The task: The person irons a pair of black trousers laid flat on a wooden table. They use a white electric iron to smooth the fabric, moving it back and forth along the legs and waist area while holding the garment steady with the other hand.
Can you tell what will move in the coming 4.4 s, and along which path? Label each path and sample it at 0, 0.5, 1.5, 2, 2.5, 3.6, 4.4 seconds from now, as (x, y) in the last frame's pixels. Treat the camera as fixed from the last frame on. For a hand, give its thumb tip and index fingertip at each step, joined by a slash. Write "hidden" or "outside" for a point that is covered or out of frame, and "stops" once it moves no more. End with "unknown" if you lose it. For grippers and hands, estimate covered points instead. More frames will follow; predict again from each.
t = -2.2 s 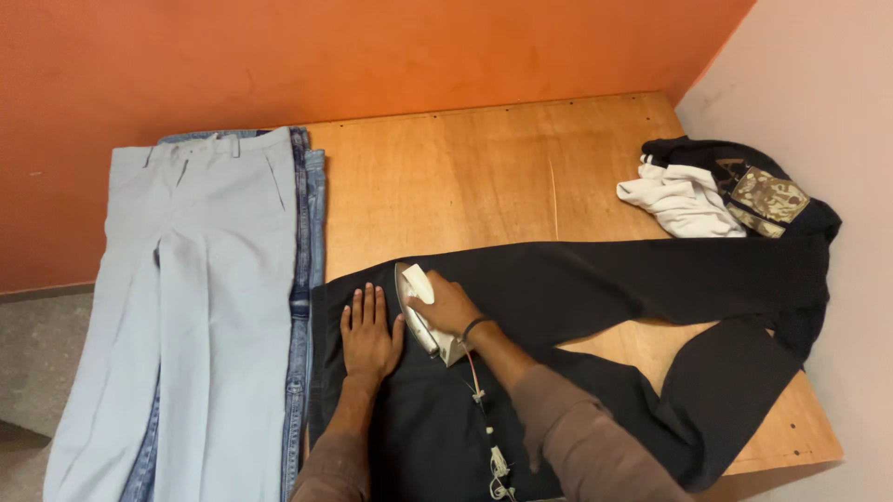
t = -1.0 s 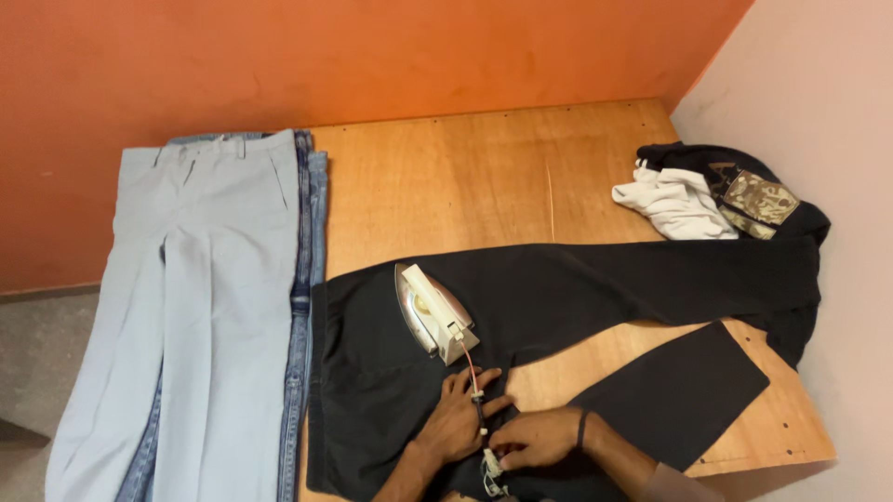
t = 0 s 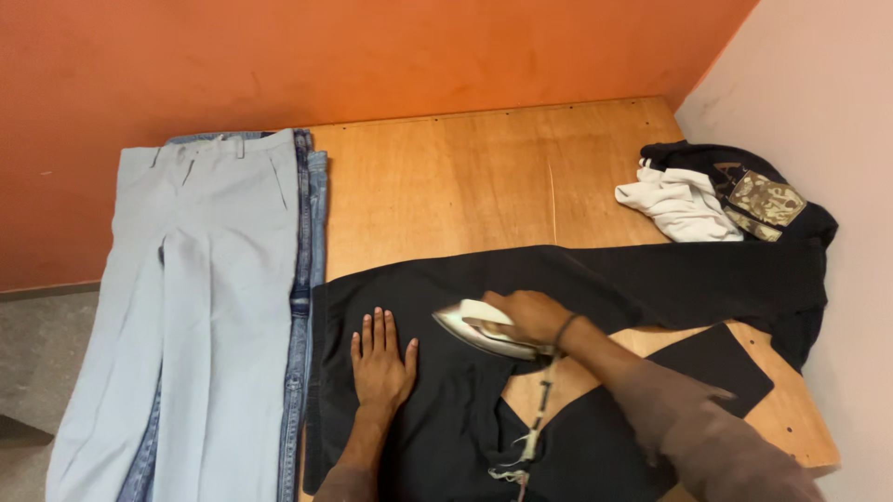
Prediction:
white electric iron: (488, 329) (471, 322) (522, 373) (474, 312) (514, 346) (473, 309) (509, 312)
left hand: (413, 343)/(385, 314) (413, 342)/(386, 314) (496, 431)/(509, 410) (498, 419)/(501, 409) (447, 358)/(420, 325) (445, 362)/(416, 327) (476, 324)/(452, 292)
right hand: (491, 326)/(493, 311) (474, 314)/(474, 301) (529, 365)/(532, 343) (468, 298)/(479, 280) (510, 335)/(518, 316) (466, 294)/(480, 280) (501, 304)/(506, 282)

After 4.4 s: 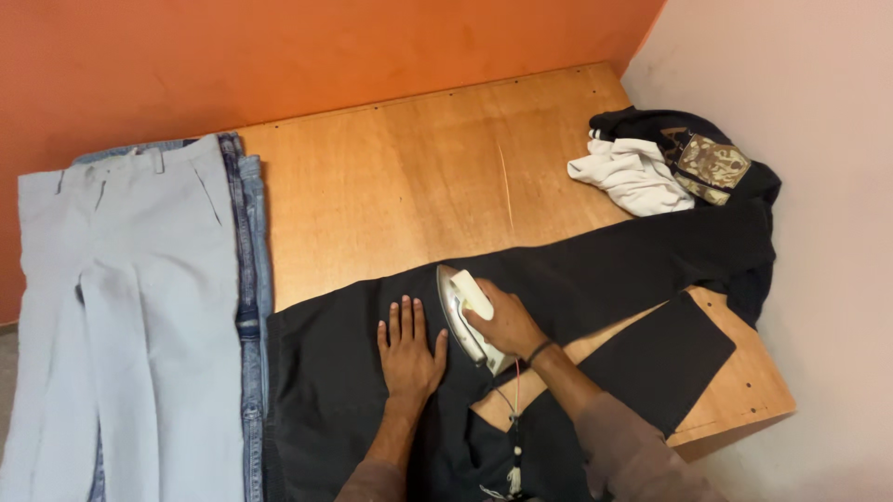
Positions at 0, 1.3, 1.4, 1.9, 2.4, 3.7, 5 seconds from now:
white electric iron: (474, 318) (463, 298) (464, 292) (472, 346) (446, 333) (478, 342) (484, 292)
black trousers: (453, 374) (446, 369) (445, 368) (444, 395) (449, 392) (467, 380) (477, 368)
left hand: (442, 333)/(414, 302) (457, 414)/(473, 390) (457, 415)/(475, 390) (432, 357)/(431, 339) (430, 354)/(408, 323) (454, 376)/(433, 347) (462, 382)/(430, 352)
right hand: (464, 311)/(468, 286) (457, 282)/(464, 262) (455, 274)/(465, 257) (464, 332)/(474, 316) (438, 320)/(449, 301) (474, 332)/(480, 298) (474, 273)/(489, 257)

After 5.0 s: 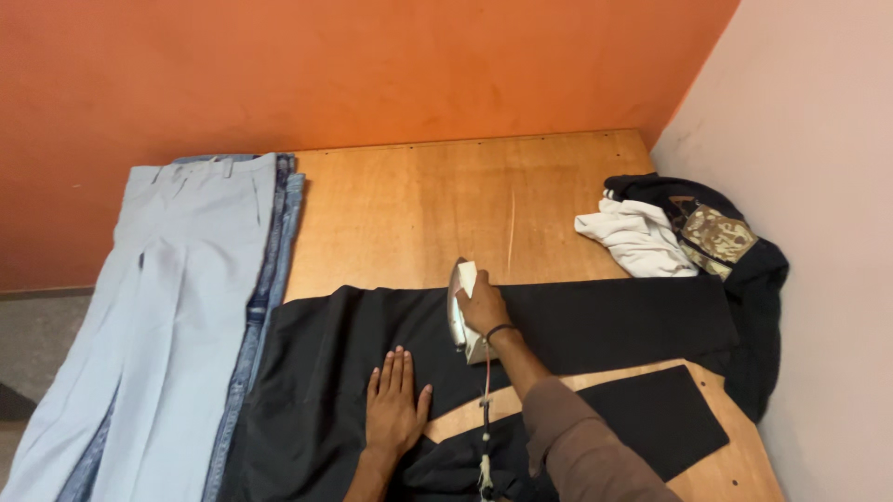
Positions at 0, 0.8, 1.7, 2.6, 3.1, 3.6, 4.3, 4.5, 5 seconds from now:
white electric iron: (467, 310) (429, 343) (459, 355) (468, 350) (461, 347) (452, 327) (434, 303) (438, 288) (459, 358)
black trousers: (444, 376) (414, 378) (426, 379) (423, 368) (421, 357) (408, 348) (423, 350) stops
left hand: (427, 387)/(403, 354) (410, 386)/(384, 351) (431, 362)/(423, 329) (420, 373)/(399, 332) (416, 371)/(394, 331) (404, 354)/(379, 315) (416, 357)/(393, 322) (415, 356)/(391, 322) (408, 367)/(388, 329)
right hand: (460, 290)/(478, 279) (421, 325)/(435, 315) (458, 338)/(476, 331) (460, 334)/(478, 321) (458, 331)/(475, 325) (451, 308)/(469, 301) (432, 282)/(454, 271) (435, 266)/(455, 259) (455, 337)/(473, 329)

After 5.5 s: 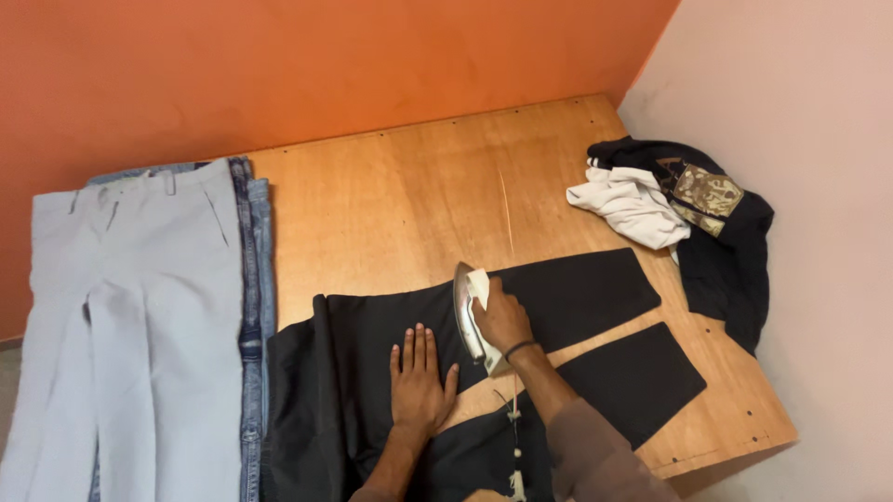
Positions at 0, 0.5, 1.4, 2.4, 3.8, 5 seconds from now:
white electric iron: (477, 318) (487, 345) (478, 309) (509, 328) (418, 301) (541, 339)
black trousers: (449, 356) (449, 356) (447, 352) (438, 352) (396, 350) (435, 394)
left hand: (453, 365)/(424, 330) (441, 377)/(408, 340) (465, 357)/(441, 322) (437, 362)/(408, 326) (387, 335)/(361, 298) (428, 391)/(403, 353)
right hand: (474, 300)/(491, 286) (478, 328)/(496, 315) (475, 291)/(487, 287) (506, 310)/(516, 295) (410, 298)/(413, 286) (530, 320)/(544, 313)

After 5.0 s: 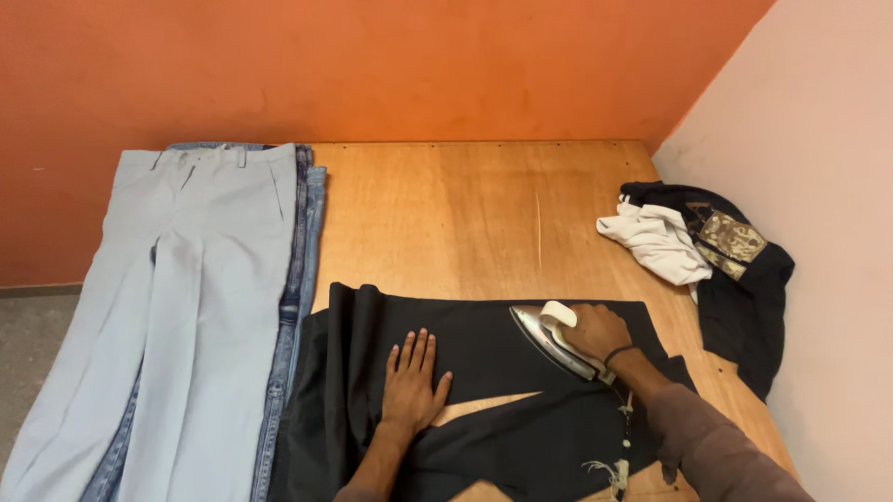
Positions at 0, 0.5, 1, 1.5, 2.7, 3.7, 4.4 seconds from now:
white electric iron: (561, 342) (465, 350) (476, 348) (490, 358) (463, 342) (462, 312) (562, 293)
black trousers: (460, 370) (451, 389) (448, 374) (448, 374) (448, 374) (448, 374) (461, 349)
left hand: (447, 373)/(428, 335) (416, 363)/(404, 322) (413, 363)/(401, 322) (419, 356)/(399, 322) (460, 387)/(400, 345) (459, 387)/(400, 342) (449, 362)/(397, 313)
right hand: (554, 321)/(566, 319) (453, 347)/(465, 337) (472, 344)/(468, 329) (491, 357)/(486, 340) (459, 336)/(463, 324) (448, 306)/(464, 296) (552, 281)/(564, 274)

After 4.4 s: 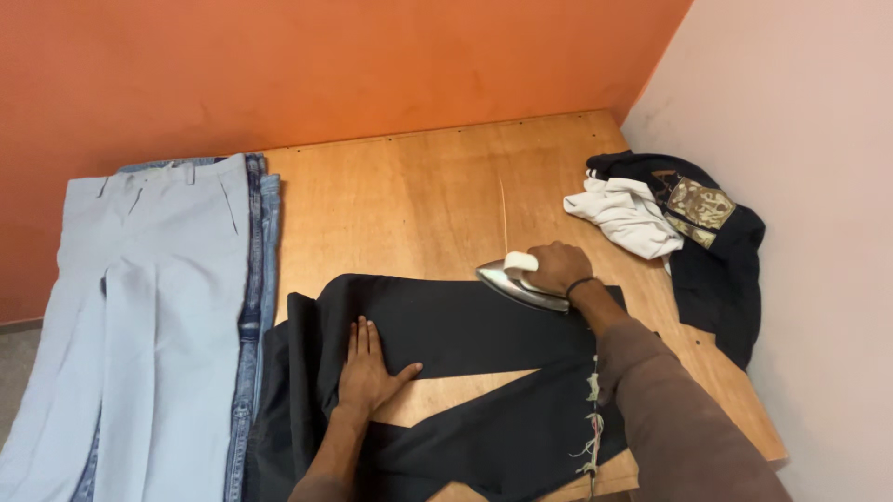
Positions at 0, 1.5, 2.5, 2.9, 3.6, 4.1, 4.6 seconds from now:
white electric iron: (529, 283) (463, 321) (484, 327) (543, 316) (535, 312) (540, 313) (529, 301)
left hand: (420, 365)/(365, 319) (434, 351)/(392, 310) (405, 341)/(385, 314) (408, 342)/(387, 315) (403, 344)/(383, 317) (404, 342)/(384, 314) (398, 338)/(377, 311)
right hand: (516, 272)/(530, 263) (443, 311)/(461, 304) (453, 318)/(474, 310) (519, 302)/(546, 303) (505, 296)/(533, 299) (528, 281)/(545, 299) (521, 270)/(525, 277)

